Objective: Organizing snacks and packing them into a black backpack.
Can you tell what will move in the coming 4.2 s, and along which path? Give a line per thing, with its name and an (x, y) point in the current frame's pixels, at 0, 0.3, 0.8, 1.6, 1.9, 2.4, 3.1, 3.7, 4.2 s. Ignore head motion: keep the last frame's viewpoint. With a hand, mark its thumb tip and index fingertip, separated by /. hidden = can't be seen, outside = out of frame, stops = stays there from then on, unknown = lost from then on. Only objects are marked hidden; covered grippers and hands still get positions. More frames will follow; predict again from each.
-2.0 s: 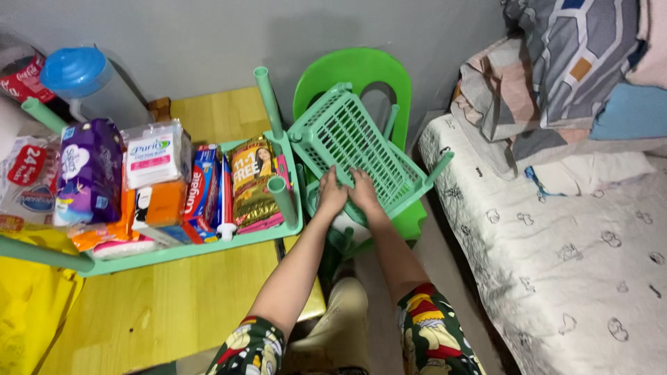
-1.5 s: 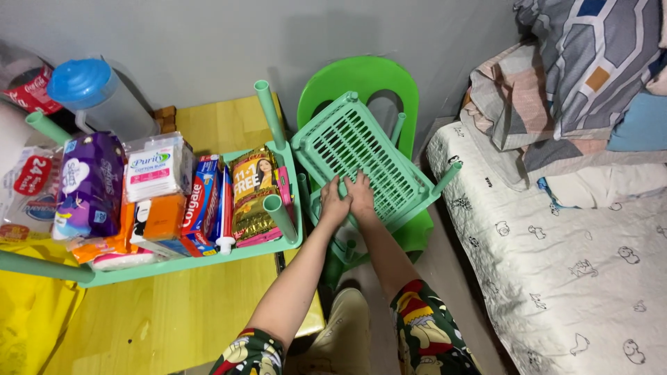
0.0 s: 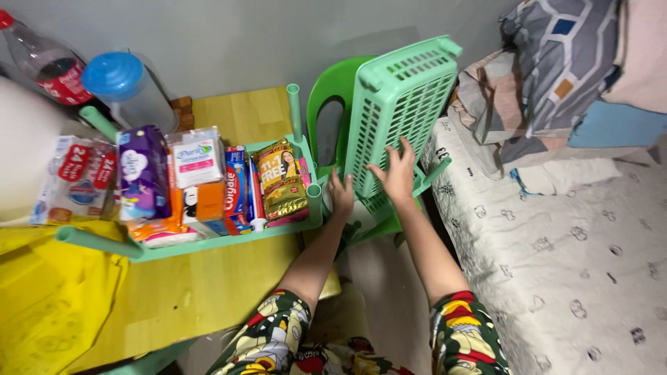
empty mint green slotted basket tray: (396, 115) (426, 92) (419, 66) (271, 124) (254, 144) (245, 157) (239, 156) (236, 154) (228, 163)
left hand: (350, 174)/(332, 166) (383, 172)/(350, 140) (376, 160)/(337, 117) (170, 232)/(156, 213) (105, 268)/(51, 244) (48, 241)/(57, 222) (55, 243)/(53, 223) (21, 236)/(25, 213) (27, 228)/(11, 187)
right hand: (367, 167)/(389, 146) (383, 155)/(411, 130) (368, 140)/(407, 91) (385, 120)/(363, 111) (336, 161)/(326, 141) (321, 172)/(313, 161) (314, 166)/(309, 159) (294, 169)/(296, 158) (284, 172)/(286, 135)

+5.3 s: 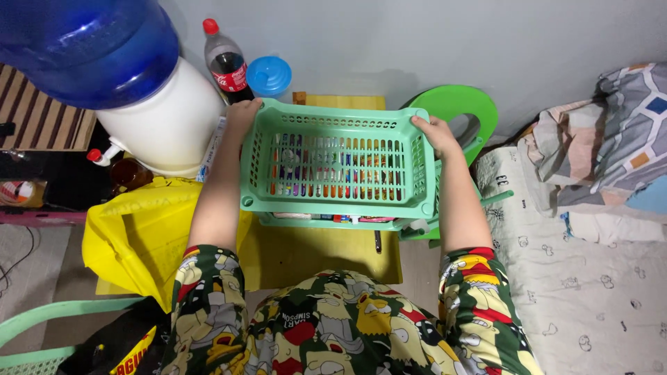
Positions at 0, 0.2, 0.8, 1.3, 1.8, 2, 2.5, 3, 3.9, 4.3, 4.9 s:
empty mint green slotted basket tray: (339, 160) (340, 161) (355, 159) (361, 154) (355, 142) (348, 141) stops
yellow tote bag: (144, 237) (144, 237) (144, 237) (144, 237) (144, 237) (144, 237) (160, 263) (185, 242) outside outside outside
black printed fabric bag: (120, 344) (120, 344) (120, 344) (120, 344) (120, 344) (120, 344) (120, 344) (120, 344) (171, 363) (186, 350) (186, 350)
left hand: (259, 98)/(257, 107) (261, 100)/(257, 104) (266, 156)/(253, 131) (261, 172)/(254, 154) (258, 203)/(250, 188) (274, 224)/(253, 206) (182, 278)/(162, 273) (156, 303)/(140, 300) outside outside outside
right hand: (414, 118)/(413, 120) (414, 118)/(416, 116) (426, 169)/(443, 145) (435, 179)/(453, 160) (367, 198)/(370, 182) (319, 223)/(319, 204) (246, 288)/(232, 270) (223, 262)/(219, 244) (105, 370)/(101, 371) outside/(99, 364) (134, 372)/(135, 370)

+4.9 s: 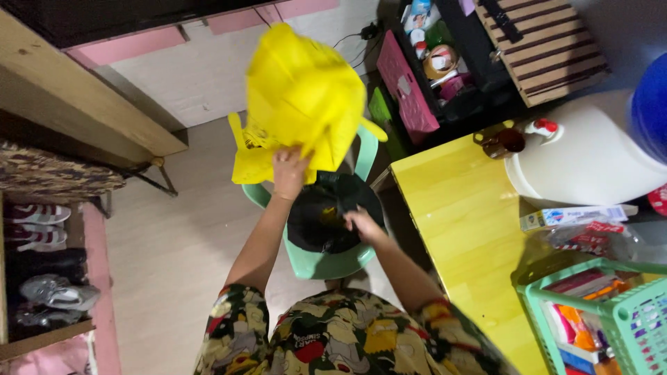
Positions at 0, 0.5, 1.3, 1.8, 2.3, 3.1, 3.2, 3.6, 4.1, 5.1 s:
yellow tote bag: (300, 102) (308, 183) (325, 186) stops
black printed fabric bag: (331, 213) (347, 232) (338, 245) (346, 235) (379, 243) (502, 239) (513, 230) (486, 231) (481, 224) (472, 217)
yellow Baguio oil pouch: (359, 234) (359, 234) (359, 234) (359, 234) (436, 296) outside outside outside outside outside
left hand: (302, 165)/(312, 150) (335, 163)/(326, 149) (354, 240)/(351, 230) (336, 234)/(329, 233) (408, 233)/(405, 238) (588, 197)/(585, 193) (572, 179)/(568, 171) (541, 209)/(527, 169) (508, 250)/(543, 225) (463, 252)/(489, 232)
right hand: (346, 214)/(347, 214) (353, 254)/(353, 250) (366, 230)/(365, 234) (384, 221)/(382, 225) (485, 235)/(481, 243) outside outside (582, 303)/(653, 318) (585, 324)/(608, 315) (544, 325)/(564, 321)

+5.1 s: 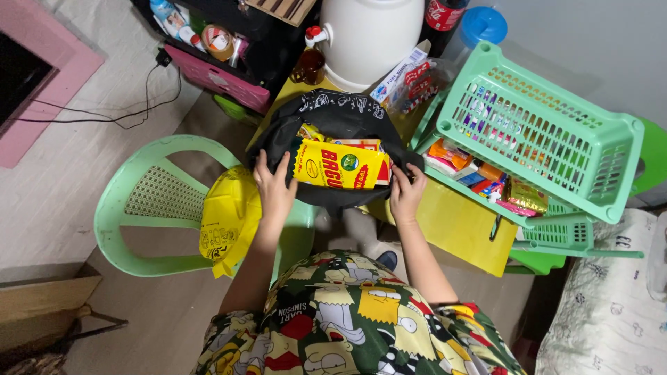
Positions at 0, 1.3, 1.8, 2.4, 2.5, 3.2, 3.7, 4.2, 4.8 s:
black printed fabric bag: (333, 148) (348, 150) (332, 149) (325, 153) (327, 152) (329, 170) (331, 169) (324, 158) (324, 158)
red pancake mix box: (360, 147) (360, 147) (360, 147) (360, 147) (360, 147) (360, 147) (360, 147) (366, 161) (418, 150)
left hand: (296, 182)/(288, 153) (303, 186)/(287, 166) (270, 154)/(251, 140) (291, 138)/(276, 130) (275, 130)/(271, 131) (265, 126)/(266, 129) (260, 140)/(238, 123) (346, 176)/(346, 164) (353, 169)/(345, 132)
right hand: (395, 179)/(398, 166) (401, 185)/(414, 168) (397, 156)/(415, 135) (374, 113)/(376, 114) (386, 106)/(386, 112) (390, 121)/(391, 128) (398, 150)/(404, 131) (373, 175)/(386, 158) (429, 161)/(438, 152)

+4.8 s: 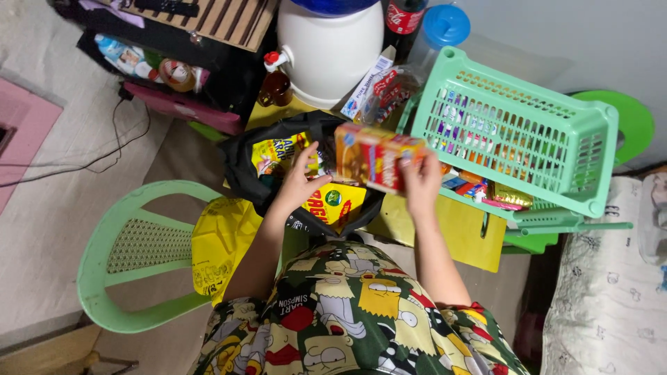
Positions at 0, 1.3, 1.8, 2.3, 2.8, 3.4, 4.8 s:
red pancake mix box: (377, 159) (400, 180) (410, 182) (404, 182) stops
yellow Baguio oil pouch: (333, 203) (333, 203) (346, 200) (336, 191) (330, 172) (402, 189) (459, 202)
left hand: (329, 178)/(315, 143) (374, 194)/(380, 171) (344, 196)/(340, 181) (340, 180)/(338, 178) (301, 156)/(299, 153) (370, 161)/(367, 161) (435, 183)/(435, 176)
right hand: (401, 161)/(409, 151) (394, 191)/(403, 169) (388, 186)/(388, 179) (367, 188)/(370, 173) (370, 183)/(371, 163) (448, 188)/(429, 173) (486, 200)/(483, 198)

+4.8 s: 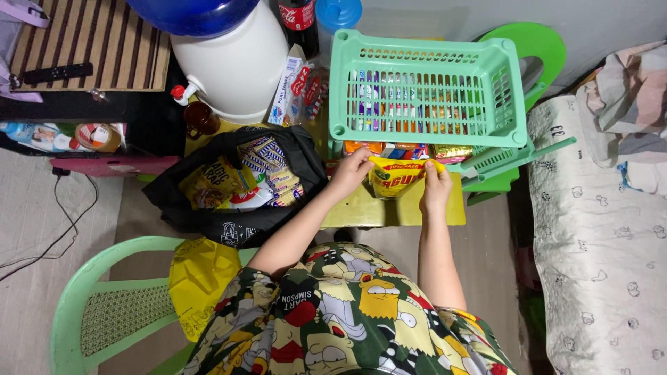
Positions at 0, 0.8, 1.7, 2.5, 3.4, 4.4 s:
yellow Baguio oil pouch: (398, 175) (391, 180) (417, 174) stops
yellow Magic Sarap seasoning pack: (214, 182) (214, 182) (226, 185) (247, 193) (332, 192) (391, 177)
left hand: (373, 164)/(371, 157) (331, 163)/(331, 154) (226, 184)/(206, 174) (232, 186)/(227, 184) (317, 192)/(316, 172) (360, 193)/(363, 191)
right hand: (429, 162)/(427, 161) (395, 163)/(393, 158) (269, 201)/(262, 189) (266, 200)/(268, 192) (360, 182)/(357, 171) (403, 173)/(403, 159)

